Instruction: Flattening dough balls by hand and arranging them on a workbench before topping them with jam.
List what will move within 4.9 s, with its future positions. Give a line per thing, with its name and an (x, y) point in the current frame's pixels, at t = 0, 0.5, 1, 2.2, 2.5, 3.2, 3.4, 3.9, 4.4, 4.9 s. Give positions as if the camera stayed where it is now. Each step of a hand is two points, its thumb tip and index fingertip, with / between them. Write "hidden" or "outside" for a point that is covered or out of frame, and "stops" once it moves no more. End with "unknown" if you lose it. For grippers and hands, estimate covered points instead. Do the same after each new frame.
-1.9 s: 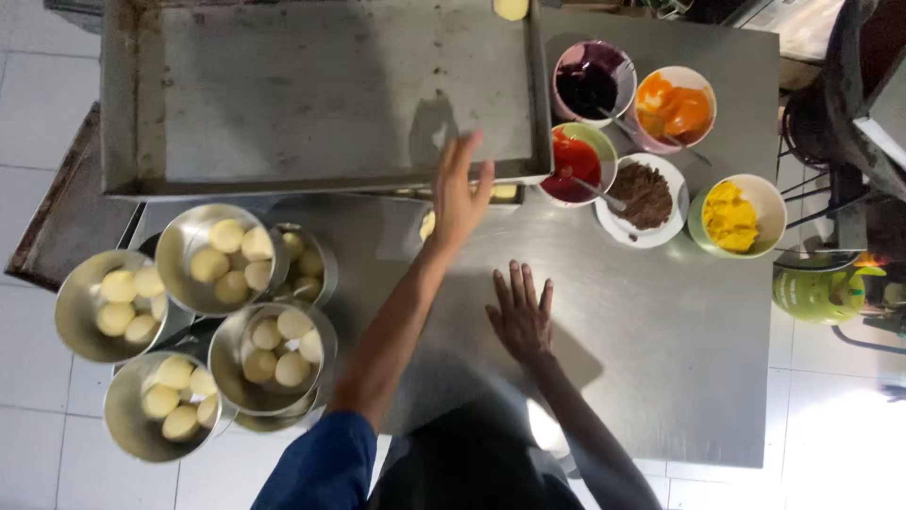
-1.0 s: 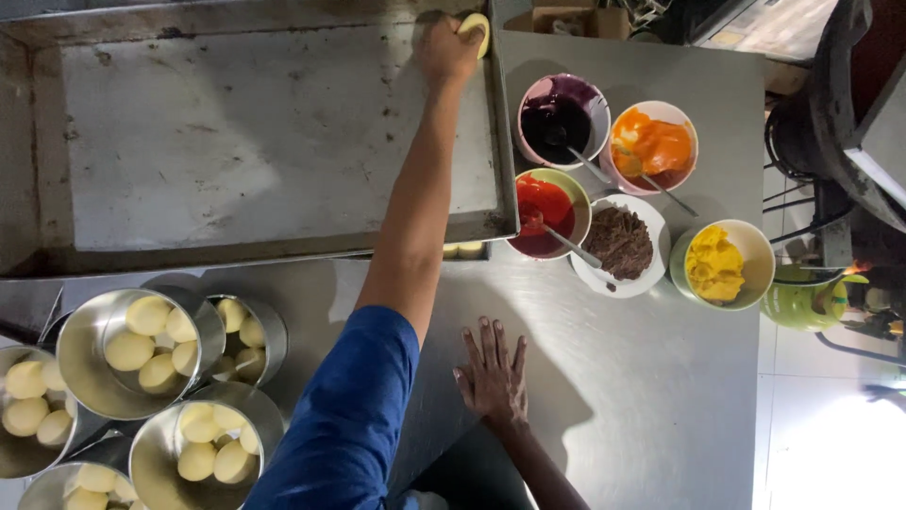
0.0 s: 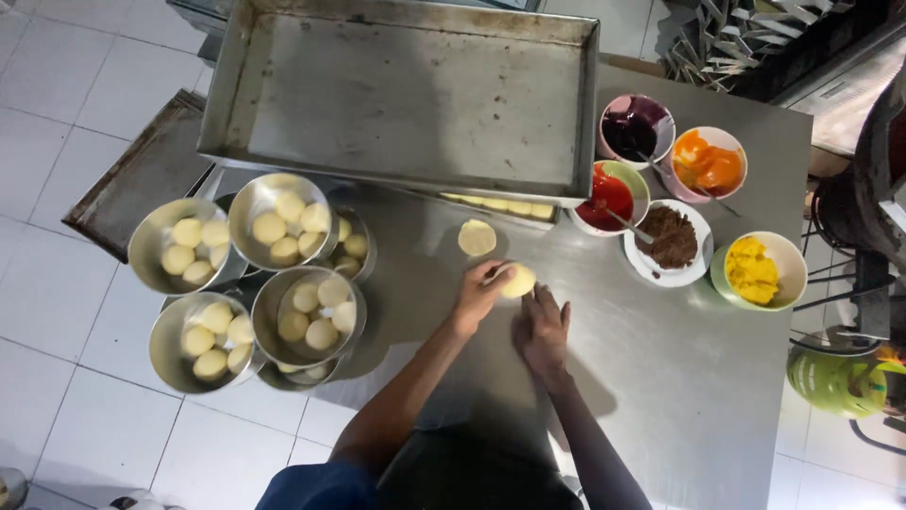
empty rectangular metal tray: (403, 96) (403, 96) (403, 96) (403, 96) (403, 96) (405, 89) (400, 88) (385, 83) stops
pale dough ball: (517, 280) (493, 342) (485, 342) (468, 273) stops
left hand: (513, 274)/(515, 267) (485, 332)/(485, 313) (491, 327)/(488, 330) (480, 289)/(476, 260) (486, 256)/(477, 226) (510, 179)/(497, 174) (511, 171)/(499, 168) (511, 142)/(499, 138) (513, 140)/(513, 123) (518, 193)/(521, 171)
right hand: (519, 322)/(528, 293) (499, 344)/(500, 329) (486, 346)/(492, 330) (456, 327)/(466, 283) (505, 310)/(511, 287) (520, 363)/(535, 333) stops

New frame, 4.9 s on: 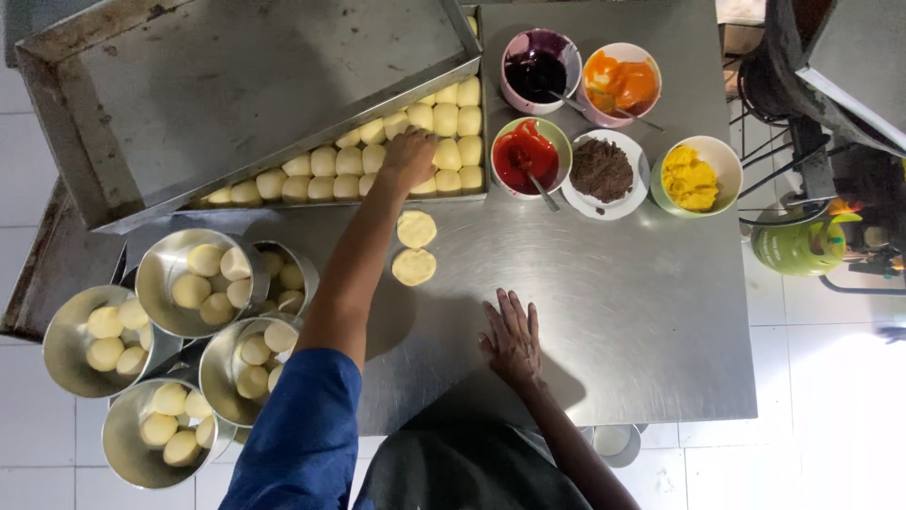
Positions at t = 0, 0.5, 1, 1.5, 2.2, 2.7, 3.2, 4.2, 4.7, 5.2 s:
pale dough ball: (423, 153) (427, 149) (420, 129) (415, 116) (471, 228) (434, 321) (400, 294) (400, 309) stops
pale dough ball: (447, 153) (447, 153) (447, 153) (447, 153) (447, 153) (447, 153) (447, 153) (435, 155) (411, 137) (373, 87)
left hand: (433, 167)/(429, 143) (423, 164)/(427, 142) (421, 140)/(419, 117) (422, 118)/(414, 95) (473, 227)/(473, 208) (425, 312)/(411, 299) (410, 331)/(391, 290) (440, 158)/(428, 141) (414, 140)/(400, 116) (399, 111)/(376, 88)
right hand: (483, 338)/(488, 304) (482, 340)/(489, 304) (482, 337)/(489, 302) (480, 338)/(488, 304) (493, 297)/(496, 272) (431, 332)/(424, 321) (413, 343)/(400, 305) (431, 349)/(440, 301) stops

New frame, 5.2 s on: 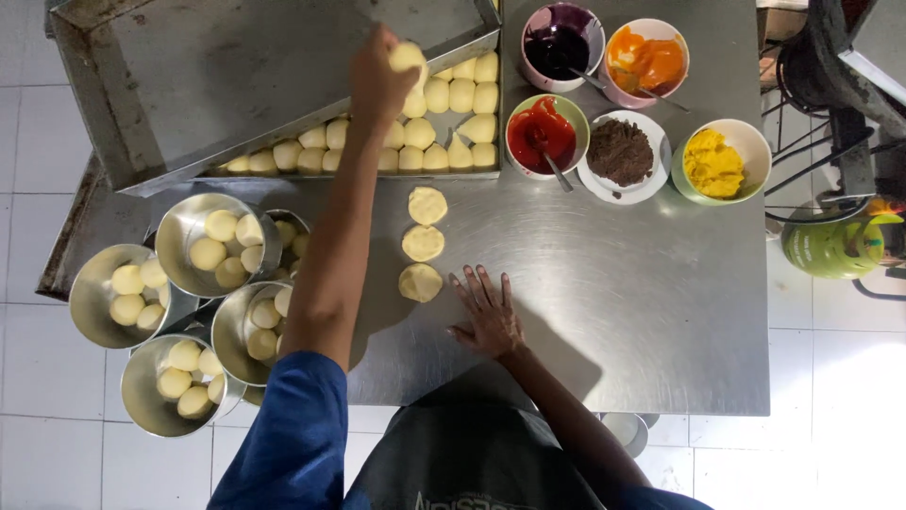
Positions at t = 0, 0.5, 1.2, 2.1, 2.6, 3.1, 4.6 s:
empty rectangular metal tray: (272, 60) (272, 60) (272, 60) (272, 60) (272, 60) (256, 56) (224, 18)
pale dough ball: (406, 62) (467, 263) (446, 333) (415, 326) stops
left hand: (431, 89)/(409, 64) (468, 246)/(453, 226) (425, 317)/(431, 314) (416, 367)/(408, 327) (420, 261)/(420, 249) (334, 86)/(375, 93) (218, 92)/(243, 93)
right hand: (447, 333)/(458, 280) (493, 293)/(483, 270) (445, 340)/(446, 319) (422, 377)/(407, 338) (472, 356)/(474, 310) (468, 366)/(478, 320) (467, 363)/(481, 316)

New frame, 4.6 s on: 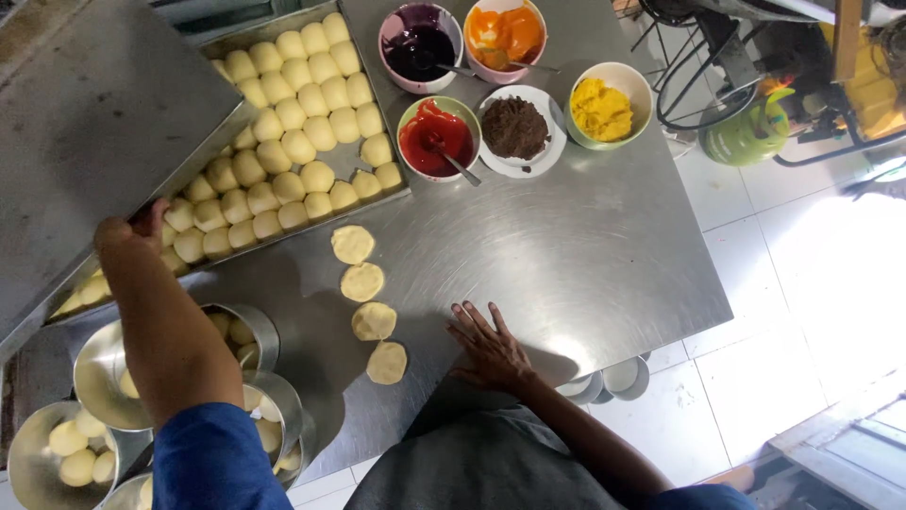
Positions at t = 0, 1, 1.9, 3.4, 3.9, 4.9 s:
pale dough ball: (367, 184) (367, 182) (357, 186) (396, 414) (383, 416) (385, 419)
left hand: (108, 202)/(136, 193) (373, 192)/(364, 174) (373, 189)/(351, 171) (360, 432)/(359, 403) (405, 449)/(385, 408) (371, 159)/(358, 168)
right hand: (450, 373)/(446, 323) (449, 375)/(447, 324) (452, 376)/(448, 325) (430, 419)/(412, 399) (434, 438)/(397, 423) (449, 384)/(436, 342)

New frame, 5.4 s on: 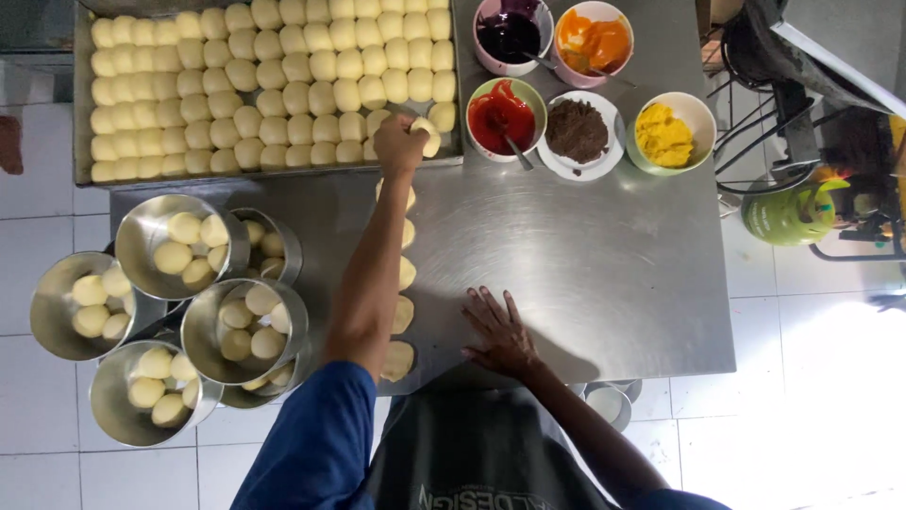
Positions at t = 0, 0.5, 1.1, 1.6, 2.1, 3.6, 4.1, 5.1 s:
pale dough ball: (423, 137) (458, 279) (457, 259) (444, 191) stops
pale dough ball: (407, 148) (407, 148) (407, 148) (407, 148) (407, 148) (439, 141) (469, 228) (488, 181)
left hand: (423, 129)/(416, 122) (448, 275)/(444, 262) (442, 239)/(440, 235) (463, 216)/(448, 182) (462, 209)/(456, 183) (442, 243)/(436, 222) (448, 231)/(459, 220) (500, 204)/(489, 174)
right hand: (462, 354)/(463, 308) (480, 278)/(464, 264) (463, 262)/(458, 256) (435, 247)/(430, 202) (470, 202)/(467, 180) (447, 145)/(457, 124) (468, 230)/(475, 199) (475, 235)/(479, 188)

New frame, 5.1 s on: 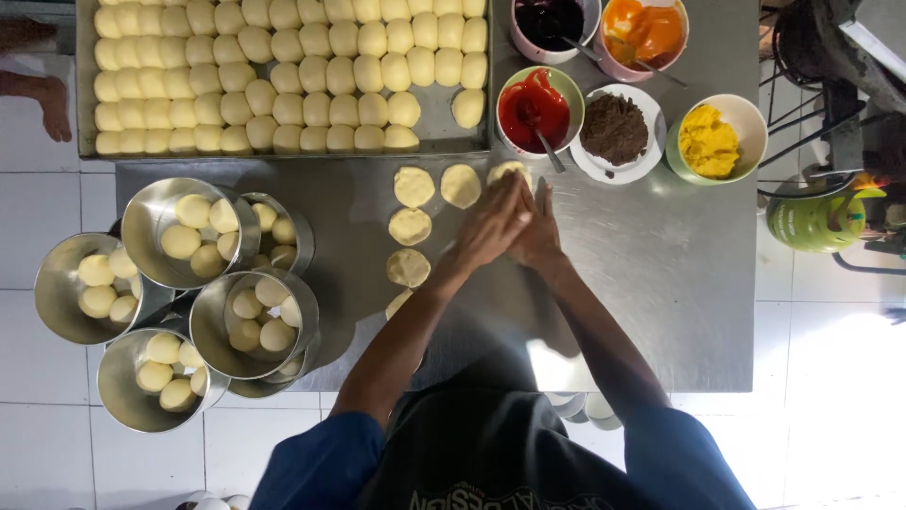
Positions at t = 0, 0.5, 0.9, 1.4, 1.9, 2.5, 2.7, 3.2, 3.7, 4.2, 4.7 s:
pale dough ball: (469, 108) (469, 108) (474, 109) (462, 115) (478, 232) (498, 281) (507, 287) (556, 198) (553, 196) stops
left hand: (519, 206)/(509, 172) (542, 203)/(529, 170) (471, 106)/(458, 96) (467, 105)/(451, 103) (480, 224)/(465, 200) (503, 266)/(487, 267) (519, 269)/(508, 247) (503, 252)/(504, 233) (585, 228)/(569, 185) (574, 237)/(576, 204) (425, 254)/(425, 248)
right hand: (490, 234)/(498, 184) (496, 272)/(508, 232) (501, 296)/(517, 255) (498, 295)/(517, 254) (512, 278)/(541, 245) (499, 291)/(502, 273) (512, 292)/(508, 279) (561, 228)/(565, 193) (524, 242)/(536, 203) (522, 290)/(541, 257) (443, 194)/(436, 184)

